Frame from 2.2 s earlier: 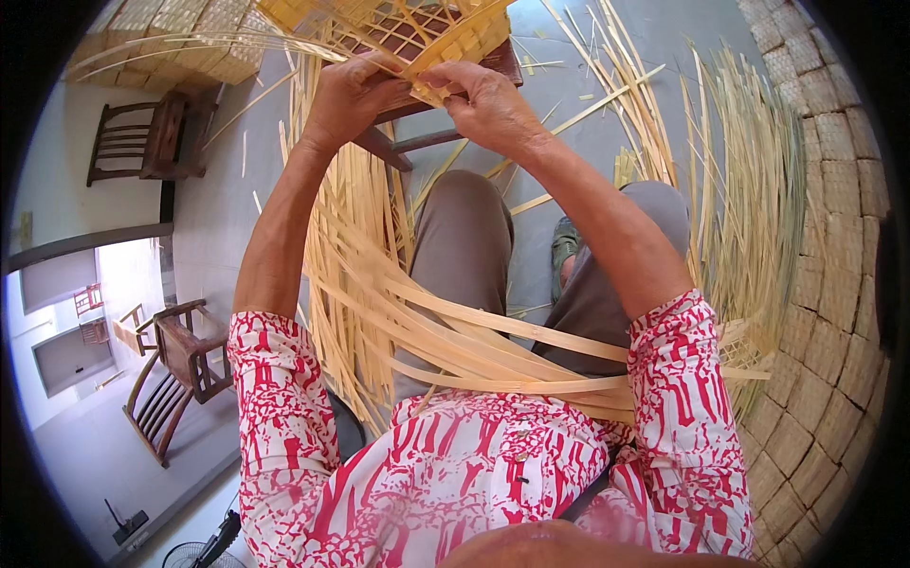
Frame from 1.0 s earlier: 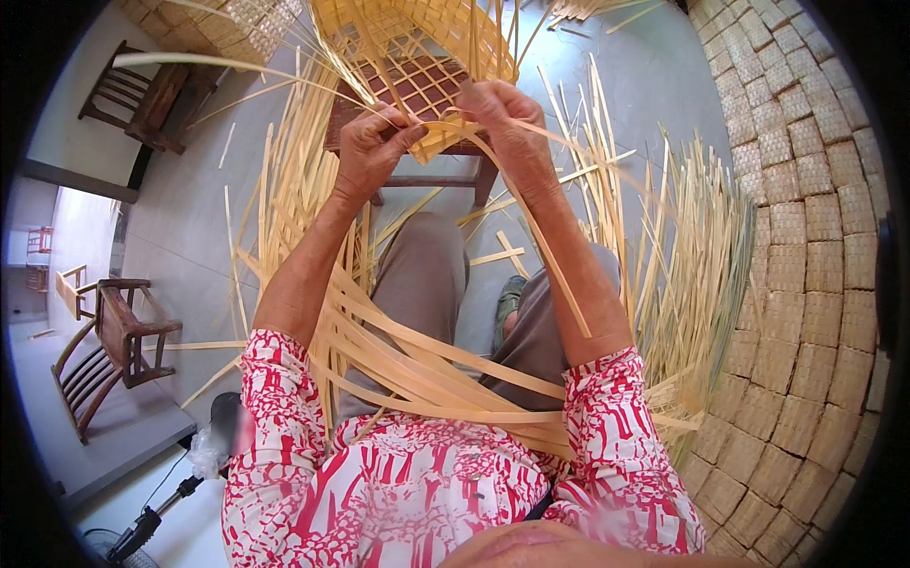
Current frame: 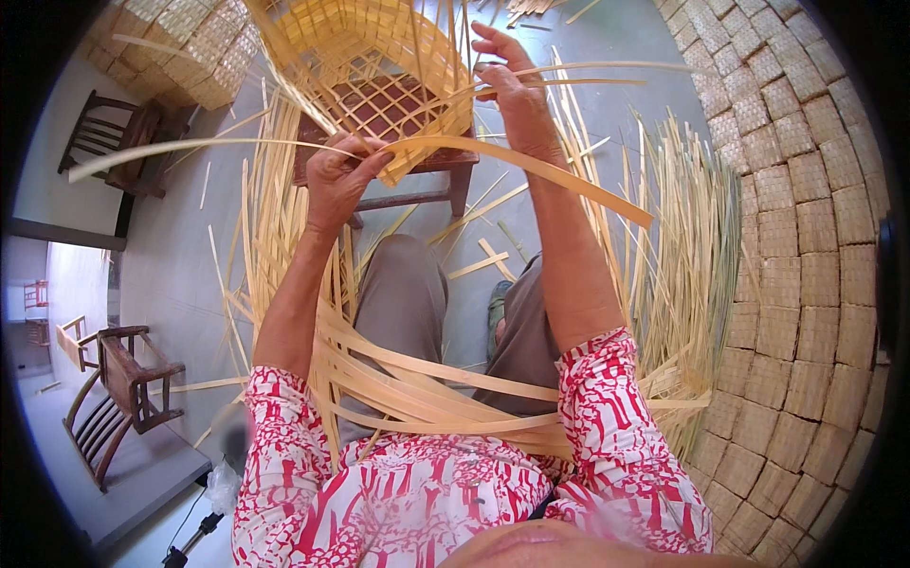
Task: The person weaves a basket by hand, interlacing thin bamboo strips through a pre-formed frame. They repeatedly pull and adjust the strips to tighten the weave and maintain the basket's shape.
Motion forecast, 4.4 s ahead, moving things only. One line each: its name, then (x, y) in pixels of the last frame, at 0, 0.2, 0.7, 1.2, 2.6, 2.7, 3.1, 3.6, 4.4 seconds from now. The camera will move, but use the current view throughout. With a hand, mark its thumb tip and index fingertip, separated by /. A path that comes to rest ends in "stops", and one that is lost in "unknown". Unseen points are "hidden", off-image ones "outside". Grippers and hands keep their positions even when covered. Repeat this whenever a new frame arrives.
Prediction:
partly woven bamboo basket: (377, 78) (369, 81) (388, 83) (395, 84) (407, 136) (406, 142) (412, 149) (416, 129) (416, 114)
flat bamboo strip: (526, 162) (525, 153) (490, 65) (462, 96) (434, 116) (436, 118) (439, 129) (434, 131) (422, 133)
left hand: (387, 154)/(383, 153) (387, 153)/(384, 153) (391, 145)/(386, 140) (400, 135)/(394, 134) (382, 145)/(358, 136) (381, 143)/(356, 138) (382, 142)/(366, 140) (392, 141)/(382, 137) (377, 144)/(372, 113)
right hand: (485, 66)/(476, 25) (492, 71)/(481, 21) (553, 62)/(537, 60) (460, 76)/(494, 56) (480, 107)/(483, 105) (483, 117)/(492, 117) (489, 132)/(498, 134) (497, 141)/(480, 131) (484, 139)/(481, 139)

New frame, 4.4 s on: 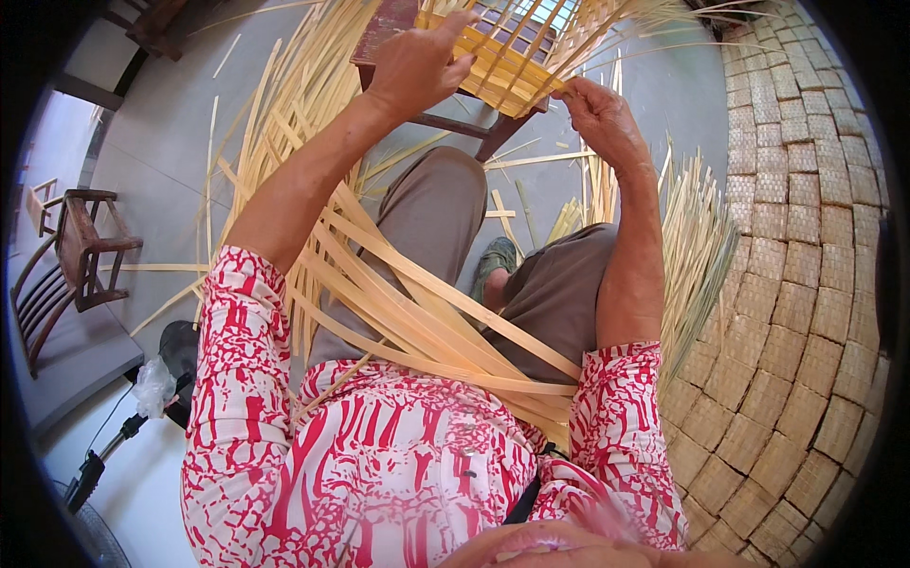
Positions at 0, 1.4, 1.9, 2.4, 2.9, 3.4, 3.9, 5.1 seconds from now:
partly woven bamboo basket: (515, 43) (512, 53) (512, 32) (515, 41) (506, 51) (488, 49) (501, 78) (515, 22)
flat bamboo strip: (512, 62) (506, 69) (497, 61) (490, 73) (493, 60) (536, 84) (516, 86) (504, 56)
left hand: (463, 52)/(474, 21) (447, 33)/(438, 35) (412, 43)/(392, 11) (429, 28)/(429, 12) (417, 19)/(413, 5) (527, 81)/(537, 67) (502, 81)/(511, 75) (472, 55)/(463, 48)
right hand: (567, 96)/(561, 95) (560, 102)/(552, 98) (562, 104)/(555, 105) (554, 107)/(547, 108) (564, 103)/(557, 108) (539, 90)/(540, 92) (533, 99)/(529, 102) (520, 65)/(536, 68)

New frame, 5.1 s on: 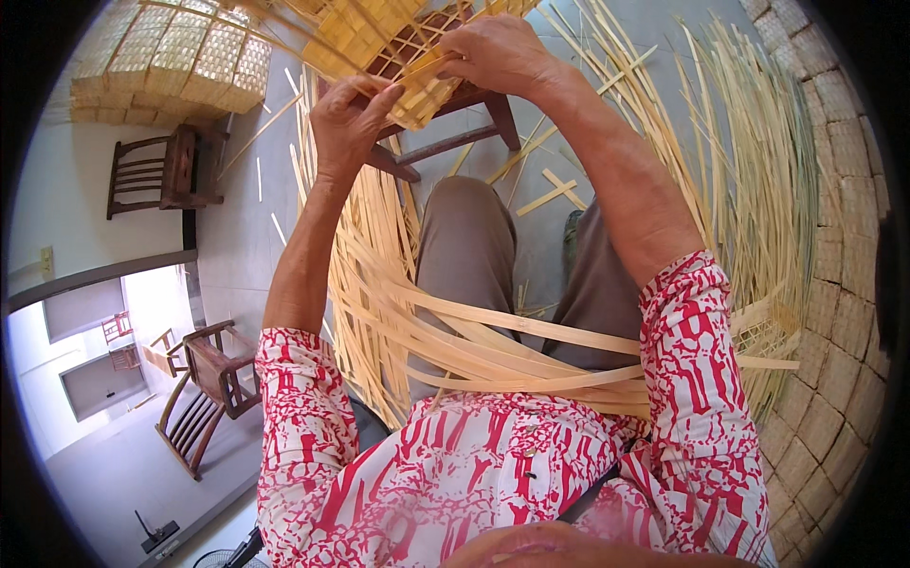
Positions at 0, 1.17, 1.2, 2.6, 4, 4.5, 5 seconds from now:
partly woven bamboo basket: (405, 40) (435, 18) (434, 17) (434, 14) (415, 79) (414, 55) (414, 54)
flat bamboo strip: (424, 71) (458, 63) (458, 62) (436, 42) (403, 83) (381, 83) (376, 89)
left hand: (395, 92)/(387, 91) (413, 82)/(408, 80) (413, 81)/(408, 79) (411, 63)/(413, 53) (328, 107)/(321, 92) (333, 118)/(324, 99) (335, 111)/(322, 98)
right hand: (443, 66)/(461, 57) (487, 52)/(482, 45) (486, 49)/(481, 43) (444, 25)/(482, 11) (466, 17)/(469, 30) (444, 50)/(461, 57) (431, 56)/(452, 68)

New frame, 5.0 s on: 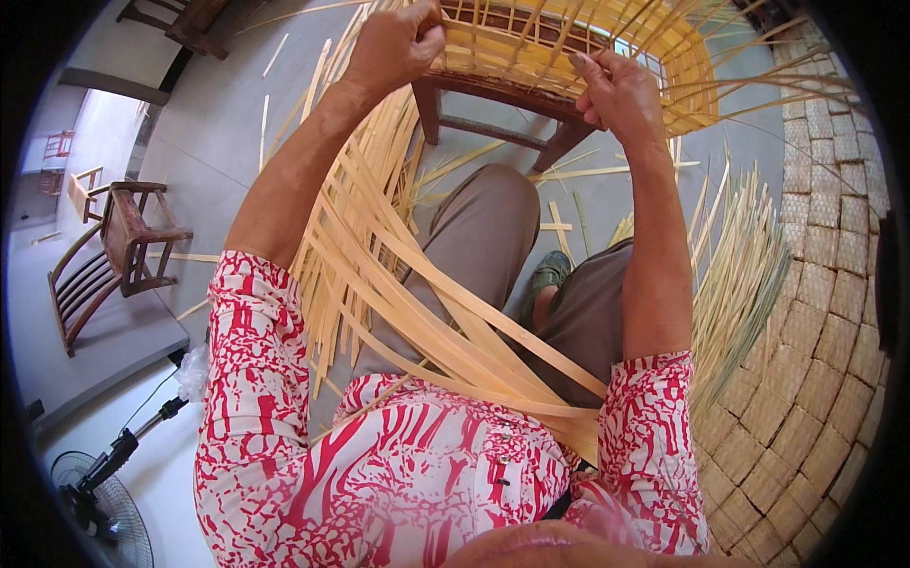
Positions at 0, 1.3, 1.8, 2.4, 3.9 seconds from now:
partly woven bamboo basket: (562, 43) (554, 49) (552, 57) (553, 62) hidden
flat bamboo strip: (483, 310) (483, 310) (483, 310) (483, 310) (510, 286)
left hand: (443, 31)/(442, 11) (424, 41)/(415, 30) (410, 35)/(413, 22) (434, 58)/(417, 35) (393, 231)/(407, 201)
right hand: (576, 57)/(578, 78) (594, 63)/(594, 76) (588, 59)/(589, 69) (588, 65)/(588, 76) (548, 284)/(543, 278)

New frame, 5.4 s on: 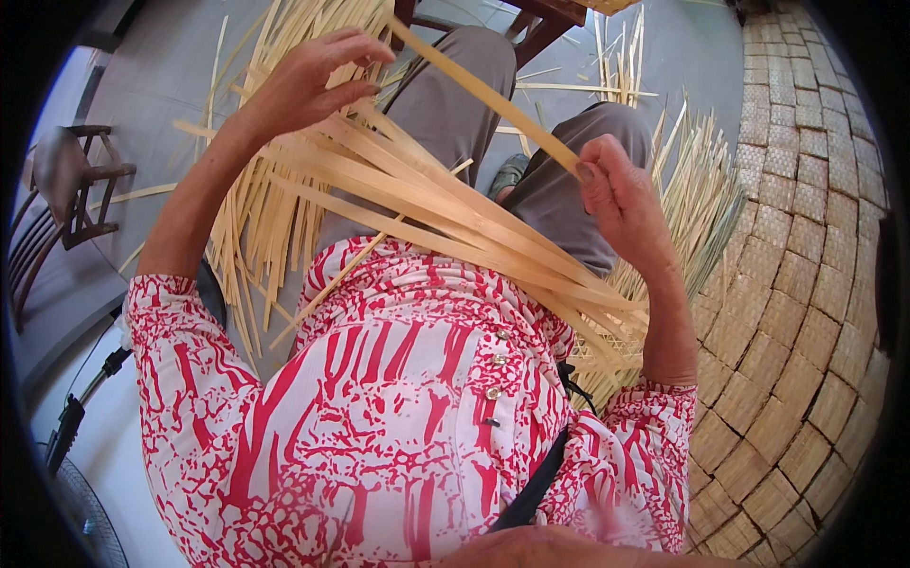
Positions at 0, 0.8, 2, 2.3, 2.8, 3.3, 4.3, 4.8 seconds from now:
flat bamboo strip: (505, 109) (559, 178) stops
flat bamboo strip: (441, 203) (440, 204) (531, 148) (554, 145) (594, 108) (570, 98) (562, 90) (548, 86)
left hand: (376, 79)/(387, 61) (328, 191)/(337, 162) (338, 75)/(348, 66) (359, 76)/(370, 63) (338, 20)/outside (306, 26)/outside (292, 33)/(293, 17) (287, 43)/(287, 30)
right hand: (587, 166)/(591, 169) (553, 223)/(547, 201) (648, 247)/(674, 225) (693, 225)/(701, 217) (752, 207)/(750, 216) (736, 187)/(742, 207) (724, 183)/(732, 204) (727, 182)/(725, 194)

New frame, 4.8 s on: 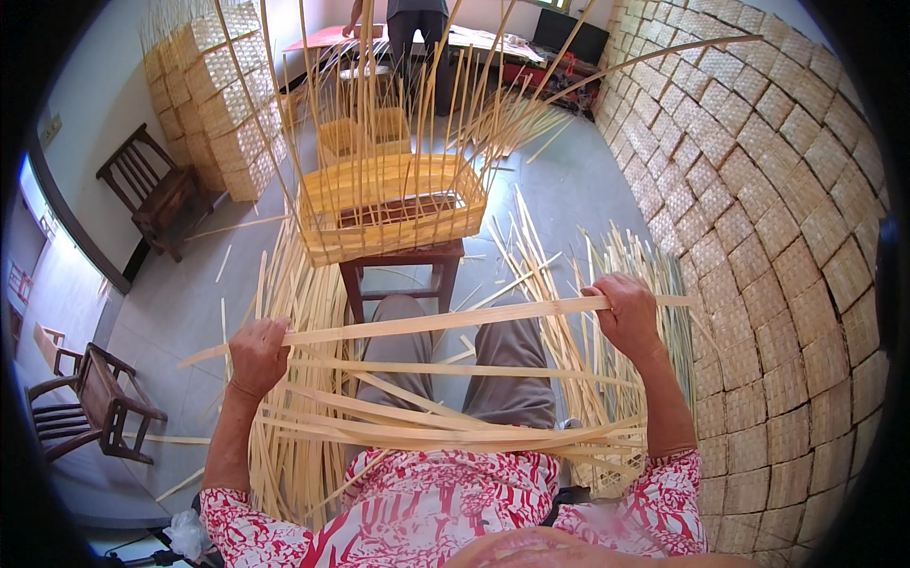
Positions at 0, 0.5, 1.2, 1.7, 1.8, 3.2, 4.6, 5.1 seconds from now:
flat bamboo strip: (444, 319) (448, 323) (453, 322) (451, 323) (450, 322) (446, 333) (411, 312) (446, 301)
left hand: (287, 334)/(285, 324) (290, 339)/(289, 331) (283, 341)/(285, 327) (286, 340)/(284, 330) (285, 342)/(284, 332) (287, 352)/(286, 344) (284, 318)/(283, 313) (292, 311)/(295, 305)
right hand: (589, 290)/(598, 296) (582, 292)/(593, 298) (591, 299)/(599, 303) (591, 302)/(598, 304) (590, 301)/(595, 304) (578, 302)/(592, 305) (588, 293)/(597, 287) (568, 308)/(583, 305)

